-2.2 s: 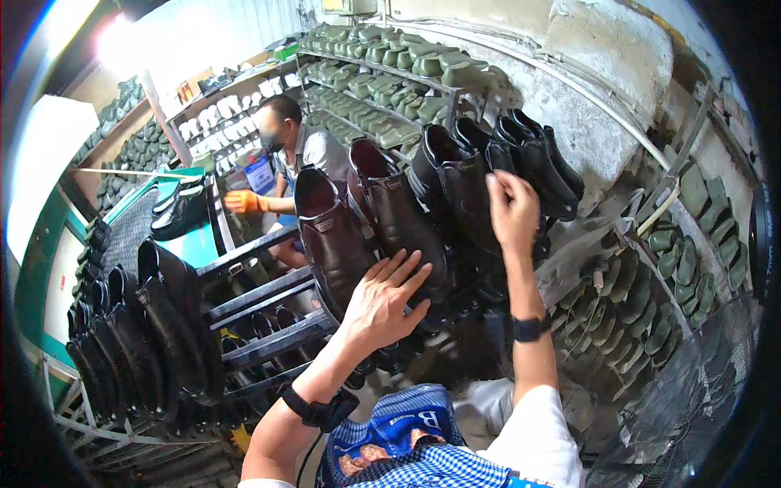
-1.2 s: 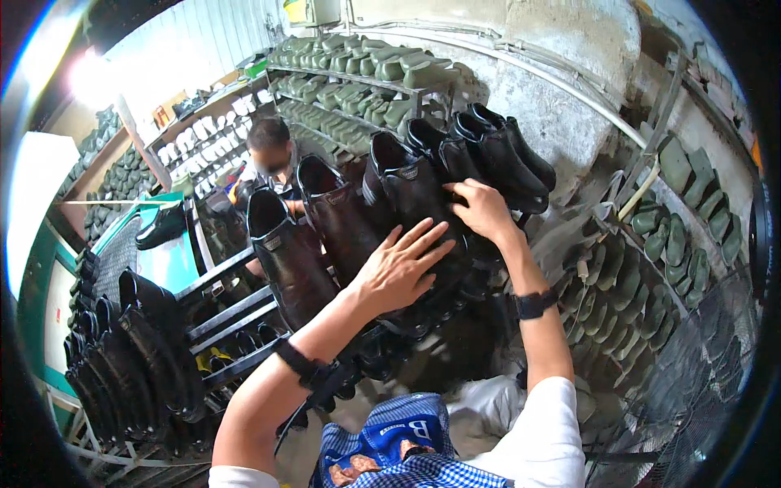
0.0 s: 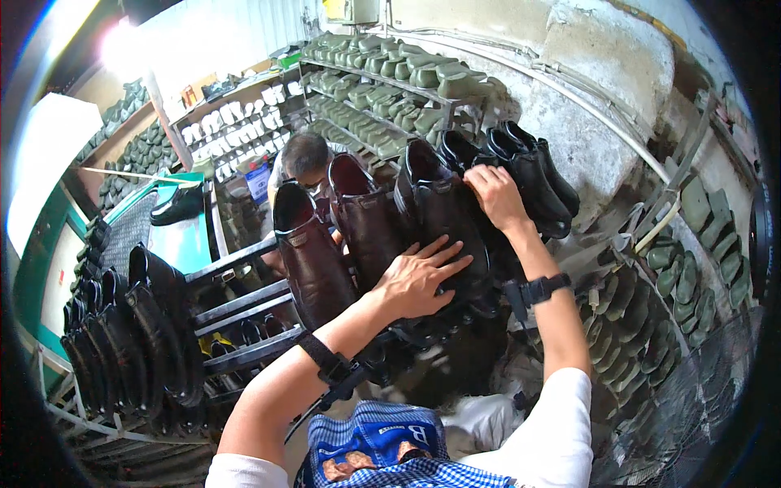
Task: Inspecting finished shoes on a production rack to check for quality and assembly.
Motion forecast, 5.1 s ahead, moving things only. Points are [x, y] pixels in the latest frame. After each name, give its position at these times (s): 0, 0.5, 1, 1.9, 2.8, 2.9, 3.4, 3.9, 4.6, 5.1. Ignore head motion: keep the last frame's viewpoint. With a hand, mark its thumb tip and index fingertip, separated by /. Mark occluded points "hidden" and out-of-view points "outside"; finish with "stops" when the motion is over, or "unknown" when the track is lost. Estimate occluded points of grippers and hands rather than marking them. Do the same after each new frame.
right hand: [471, 184]/[470, 177] [456, 211]/[459, 208] [446, 237]/[457, 242] [484, 191]/[477, 181] [482, 195]/[481, 184] [485, 193]/[483, 186] [479, 190]/[474, 188] [476, 143]/[479, 143] [484, 202]/[490, 200] [487, 206]/[490, 205]

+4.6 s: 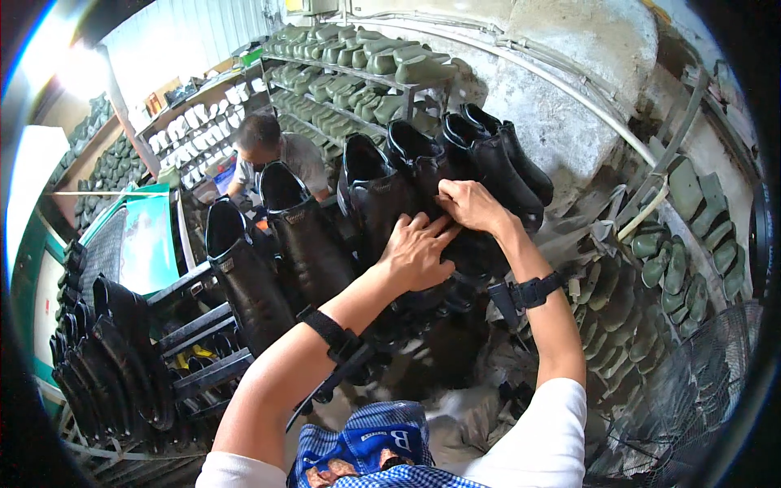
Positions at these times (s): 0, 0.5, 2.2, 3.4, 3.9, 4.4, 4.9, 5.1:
black leather slip-on shoe: [500, 173] [500, 173] hidden outside outside outside stops
left hand: [447, 266]/[454, 228] [447, 266]/[449, 234] outside/[155, 423] outside outside outside outside outside
right hand: [441, 197]/[448, 194] [443, 202]/[447, 200] [403, 348]/[418, 333] outside outside outside outside outside

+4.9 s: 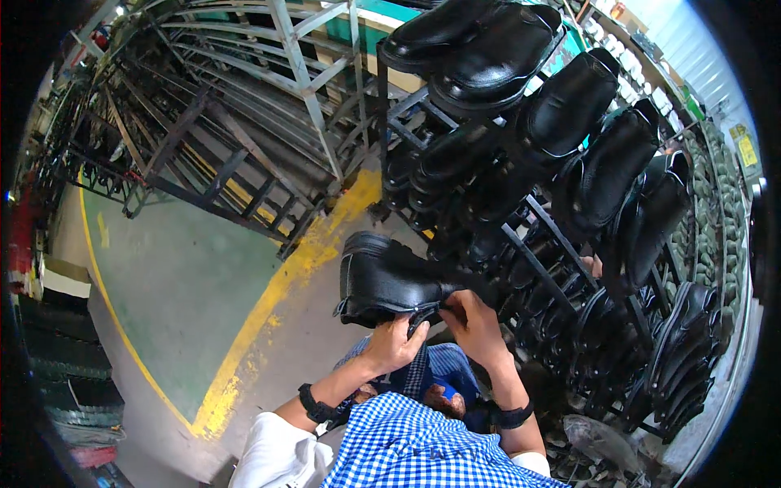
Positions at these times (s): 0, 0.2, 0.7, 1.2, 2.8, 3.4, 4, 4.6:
black leather slip-on shoe: [409, 287] [410, 289] [415, 286] [407, 298] [694, 411] [686, 406] stops
left hand: [422, 327]/[416, 313] [427, 336]/[417, 310] [421, 353]/[418, 322] [424, 352]/[418, 315] [487, 318]/[488, 312] [472, 332]/[475, 323] [455, 209]/[455, 197] [383, 259]/[386, 258]
right hand: [444, 312]/[450, 297] [441, 318]/[446, 313] [434, 344]/[437, 337] [449, 337]/[451, 328] [677, 440]/[677, 442] [641, 443]/[644, 443] [637, 394]/[636, 383] [628, 457]/[627, 452]

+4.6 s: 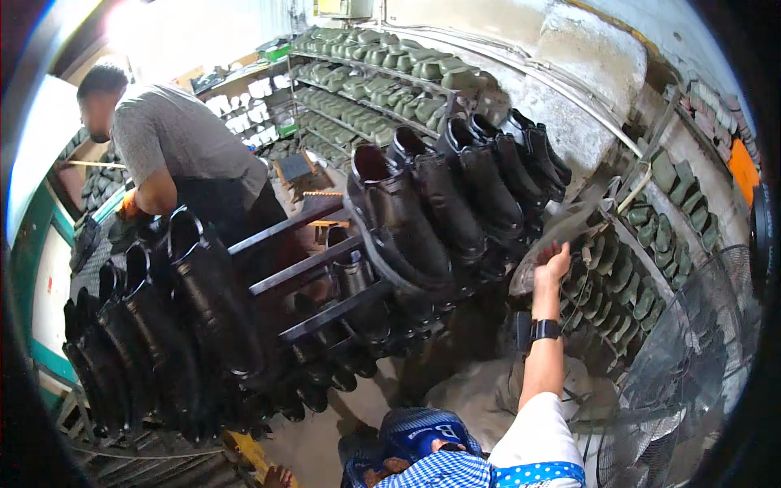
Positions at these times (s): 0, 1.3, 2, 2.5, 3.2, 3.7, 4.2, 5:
black leather slip-on shoe: [558, 159] [553, 141] [597, 116] [333, 303] [310, 335] [328, 328] [326, 337] [321, 347]
left hand: [274, 470]/[278, 464] [327, 453]/[330, 451] [333, 431]/[333, 424] [309, 401]/[295, 377] [325, 355]/[312, 351] [356, 346]/[328, 332] [343, 347]/[330, 342] [337, 347]/[337, 363]
right hand: [568, 243]/[561, 241] [570, 161]/[566, 159] [599, 197]/[573, 175] [435, 325]/[412, 312] [390, 363]/[400, 330] [402, 347]/[413, 322] [399, 356]/[416, 327] [396, 365]/[390, 347]

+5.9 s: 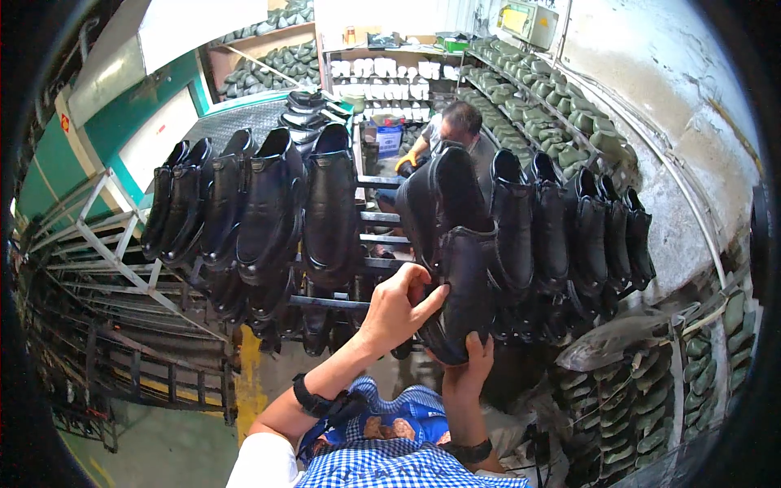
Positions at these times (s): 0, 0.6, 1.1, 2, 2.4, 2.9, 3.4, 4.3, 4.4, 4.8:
black leather slip-on shoe: [451, 256] [432, 260] [458, 259] [456, 266] [454, 261] [489, 230] [454, 246] [680, 255] [675, 248] [654, 236]
left hand: [440, 288]/[425, 282] [407, 249]/[405, 270] [379, 268]/[389, 277] [437, 298]/[441, 296] [442, 297]/[444, 294] [406, 313]/[411, 321] [450, 295]/[422, 260] [315, 385]/[315, 382] [316, 392]/[316, 387] [313, 408]/[314, 405]
right hand: [471, 335]/[478, 317] [457, 339]/[469, 324] [483, 337]/[476, 322] [480, 341]/[479, 328] [475, 337]/[478, 323] [510, 322]/[509, 301] [458, 347]/[477, 320] [673, 302]/[676, 315] [675, 294]/[675, 305] [663, 296]/[665, 290]

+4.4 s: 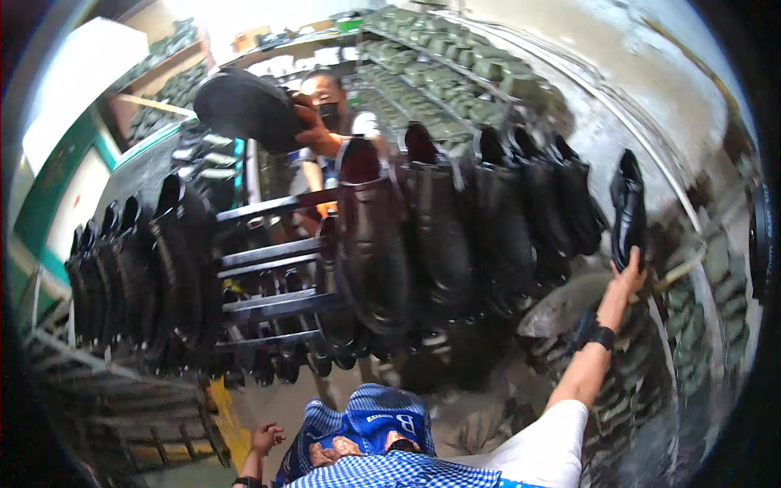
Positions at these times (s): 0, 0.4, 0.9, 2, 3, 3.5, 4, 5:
black leather slip-on shoe: [628, 213] [596, 195] [593, 207] [593, 207] [593, 207] [593, 207] [593, 207] hidden
left hand: [272, 425]/[272, 419] [277, 439]/[278, 435] [288, 450]/[290, 446] [292, 328]/[257, 284] [298, 312]/[270, 283] [298, 317]/[269, 284] [299, 317]/[268, 283] [286, 448]/[286, 443]
right hand: [637, 248]/[640, 258] [622, 249]/[624, 240] [578, 308]/[571, 301] [250, 251]/[237, 227] [242, 164]/[246, 164] [249, 239]/[265, 227] [279, 298]/[294, 317] [357, 414]/[361, 416]

